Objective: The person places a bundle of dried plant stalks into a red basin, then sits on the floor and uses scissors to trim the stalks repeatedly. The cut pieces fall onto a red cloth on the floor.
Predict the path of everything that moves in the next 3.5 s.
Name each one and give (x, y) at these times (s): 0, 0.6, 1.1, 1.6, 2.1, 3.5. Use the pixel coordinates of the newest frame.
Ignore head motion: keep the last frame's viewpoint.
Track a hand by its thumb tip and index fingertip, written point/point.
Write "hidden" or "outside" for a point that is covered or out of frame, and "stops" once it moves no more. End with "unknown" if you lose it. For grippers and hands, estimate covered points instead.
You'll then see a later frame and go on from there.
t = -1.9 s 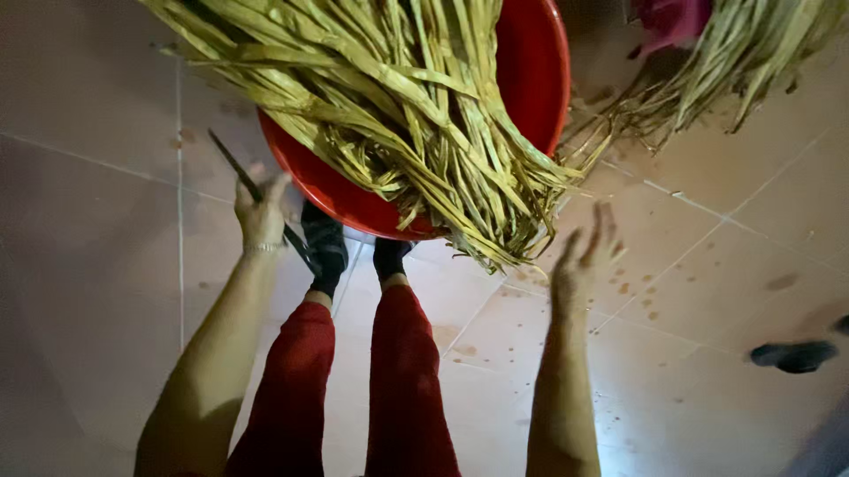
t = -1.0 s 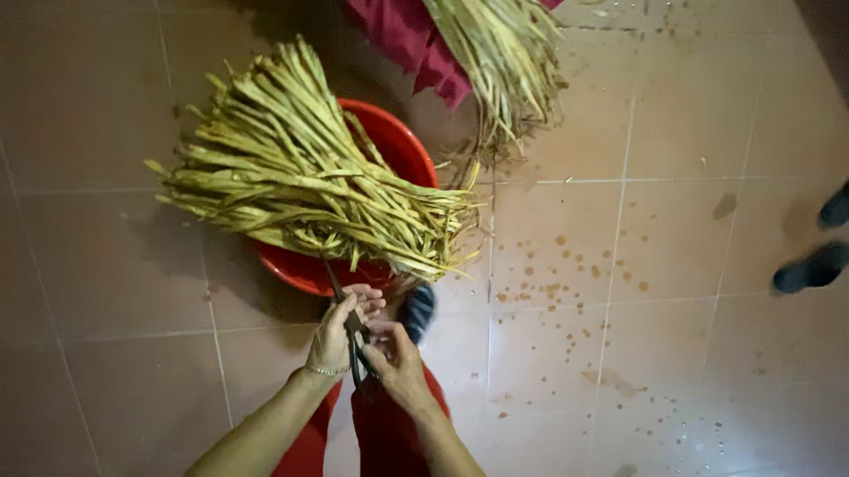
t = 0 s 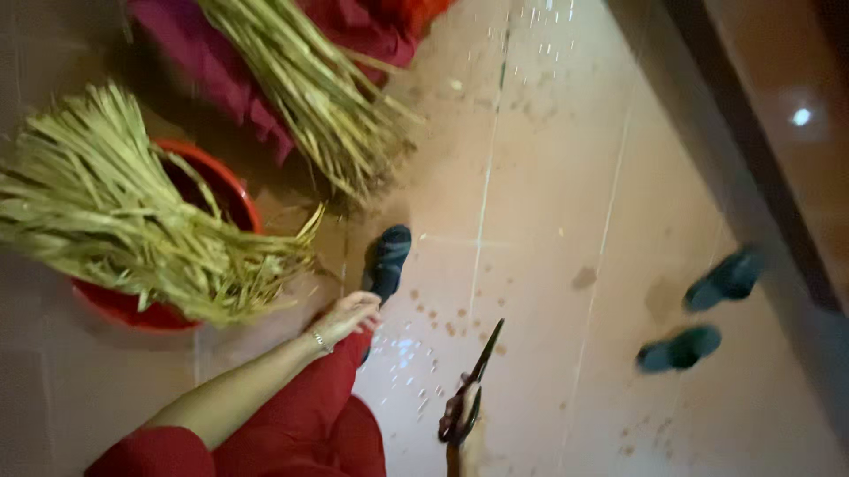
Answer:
large black scissors: (474, 382) (549, 297) (600, 225) (603, 214) (620, 166) outside
red plastic stool: (414, 13) (414, 13) (383, 24) (445, 23) (599, 74) (599, 74)
left hand: (376, 308)/(380, 301) (411, 156)/(413, 157) outside (423, 22)/outside (546, 139)/(530, 121) (338, 16)/(295, 45)
right hand: (455, 381)/(450, 376) (530, 292)/(529, 290) (583, 230)/(585, 229) (585, 216)/(589, 217) (608, 174)/(617, 166) outside

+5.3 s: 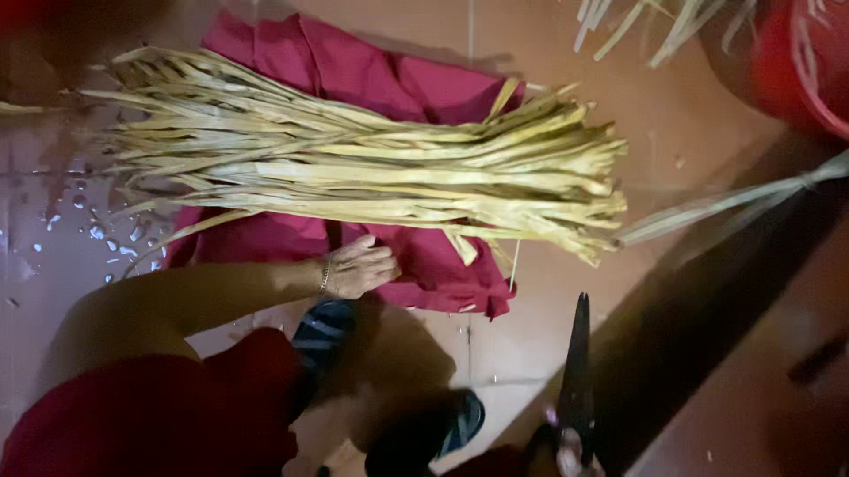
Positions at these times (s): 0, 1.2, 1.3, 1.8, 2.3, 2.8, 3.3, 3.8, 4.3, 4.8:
large black scissors: (574, 404) outside outside (526, 429) (522, 429) (503, 470) outside (506, 445) (497, 446) (492, 434)
dried plant stalk: hidden hidden hidden hidden (484, 317) (443, 371) (451, 432) (439, 372) (422, 395) (414, 399)
left hand: (376, 280)/(396, 267) (450, 242)/(464, 233) (505, 288)/(521, 286) (521, 304)/(530, 288) (548, 327)/(559, 311) (514, 423)/(511, 407) (504, 431)/(502, 427) (520, 392)/(518, 384) (525, 409)/(514, 405) (528, 409)/(517, 408)
right hand: (580, 393)/(561, 371) outside outside (512, 425)/(499, 423) (503, 434)/(516, 416) (492, 459)/(514, 437) (529, 469)/(563, 452) (488, 453)/(505, 430) (470, 454)/(502, 435) (467, 439)/(488, 426)

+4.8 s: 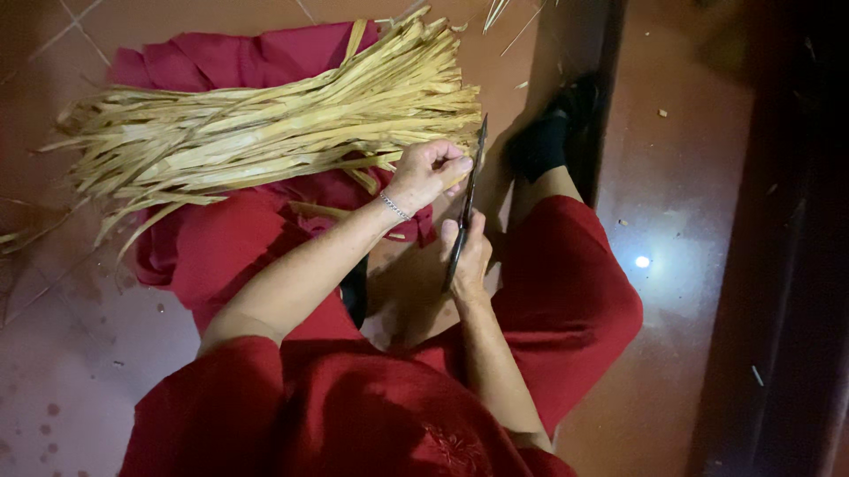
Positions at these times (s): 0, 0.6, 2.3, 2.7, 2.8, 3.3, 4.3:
large black scissors: (467, 209) (461, 219) (519, 235) (485, 222) (476, 222) (477, 218) (479, 224)
dried plant stalk: (371, 208) (369, 212) hidden (426, 198) stops
right hand: (448, 223)/(465, 209) (443, 237)/(465, 221) (530, 231)/(508, 240) (488, 229)/(468, 231) (481, 232)/(465, 223) (463, 238)/(469, 217) (466, 244)/(479, 216)

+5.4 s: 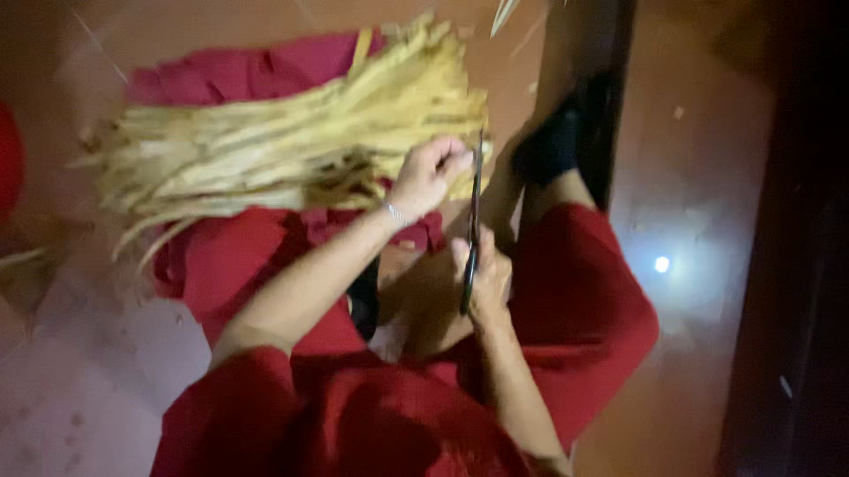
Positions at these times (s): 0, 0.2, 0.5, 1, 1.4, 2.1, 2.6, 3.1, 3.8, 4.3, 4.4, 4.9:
large black scissors: (474, 228) (482, 219) (511, 213) (529, 230) (515, 224) (479, 221) (479, 225) (486, 224) (517, 225) (489, 215) (487, 215) (555, 192)
dried plant stalk: (391, 196) (394, 197) (395, 196) (419, 203) hidden hidden hidden hidden hidden hidden hidden hidden
dried plant stalk: hidden hidden hidden hidden hidden (395, 175) (395, 181) (397, 195) hidden hidden hidden hidden
dried plant stalk: hidden hidden hidden hidden hidden hidden hidden hidden hidden (394, 149) (385, 159) (383, 193)
left hand: (468, 159)/(461, 165) (476, 170)/(467, 172) (473, 171)/(472, 170) (440, 150)/(443, 142) (475, 149)/(480, 140) (477, 163)/(475, 156) (477, 171)/(476, 168) (485, 184)/(485, 183) (455, 139)/(452, 120) (461, 133)/(465, 126) (462, 142)/(468, 136) (473, 193)/(476, 185)
right hand: (458, 243)/(475, 223) (468, 233)/(484, 212) (503, 222)/(489, 219) (536, 222)/(507, 221) (507, 227)/(493, 238) (463, 237)/(484, 212) (463, 240)/(481, 223) (475, 238)/(483, 227) (509, 226)/(496, 236) (482, 222)/(477, 222) (480, 219)/(474, 218) (490, 197)/(528, 171)

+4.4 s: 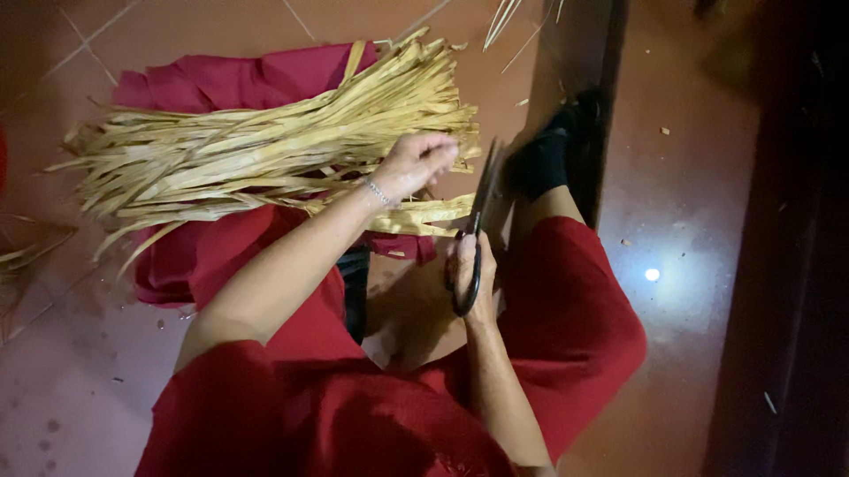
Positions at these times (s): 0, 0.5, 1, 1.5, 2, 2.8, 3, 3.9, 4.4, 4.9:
large black scissors: (475, 228) (540, 210) (546, 210) (543, 209) (529, 210) (465, 225) (466, 226) (546, 239) (521, 231) (452, 214)
dried plant stalk: (374, 170) (369, 205) (368, 209) (367, 211) (371, 205) (375, 189) (377, 193) hidden hidden hidden
left hand: (452, 155)/(457, 149) (460, 208)/(463, 199) (461, 214)/(463, 201) (463, 216)/(465, 207) (462, 194)/(463, 186) (463, 166)/(460, 163) (465, 169)/(462, 173) (424, 171)/(424, 176) (435, 159)/(441, 152) (437, 145)/(435, 143)
right hand: (468, 232)/(462, 231) (476, 213)/(514, 188) (486, 217)/(519, 195) (475, 218)/(510, 197) (475, 221)/(499, 207) (442, 244)/(470, 218) (446, 242)/(468, 217) (554, 239)/(522, 229) (514, 235)/(495, 234) (441, 226)/(454, 213)

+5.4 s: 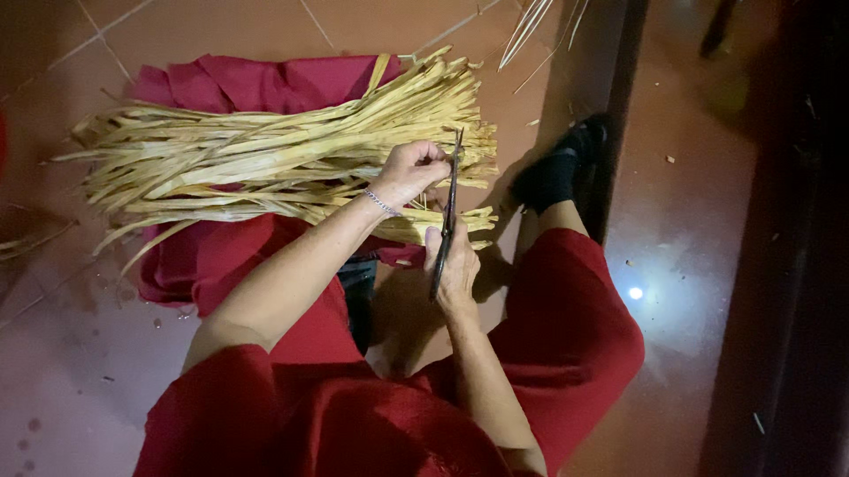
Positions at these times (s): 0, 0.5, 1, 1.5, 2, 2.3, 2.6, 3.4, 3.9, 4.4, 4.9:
large black scissors: (448, 219) (445, 219) (509, 228) (478, 220) (519, 230) (483, 228) (464, 226) (461, 227) (469, 230) (528, 243) (503, 239)
dried plant stalk: hidden hidden hidden hidden hidden (394, 164) (387, 171) (386, 179) (387, 193) (375, 203) hidden
left hand: (448, 168)/(445, 169) (447, 162)/(447, 168) (455, 180)/(451, 179) (446, 174)/(449, 148) (434, 175)/(442, 162) (468, 154)/(463, 148) (463, 155)/(461, 159) (464, 167)/(461, 170) (470, 184)/(466, 185) (438, 194)/(434, 198) (435, 166)/(439, 159)
right hand: (432, 230)/(450, 215) (431, 227)/(445, 215) (497, 219)/(485, 220) (460, 227)/(462, 230) (502, 230)/(492, 231) (474, 234)/(473, 224) (448, 234)/(465, 218) (446, 236)/(455, 231) (463, 235)/(455, 237) (533, 241)/(505, 235) (499, 238)/(480, 245)

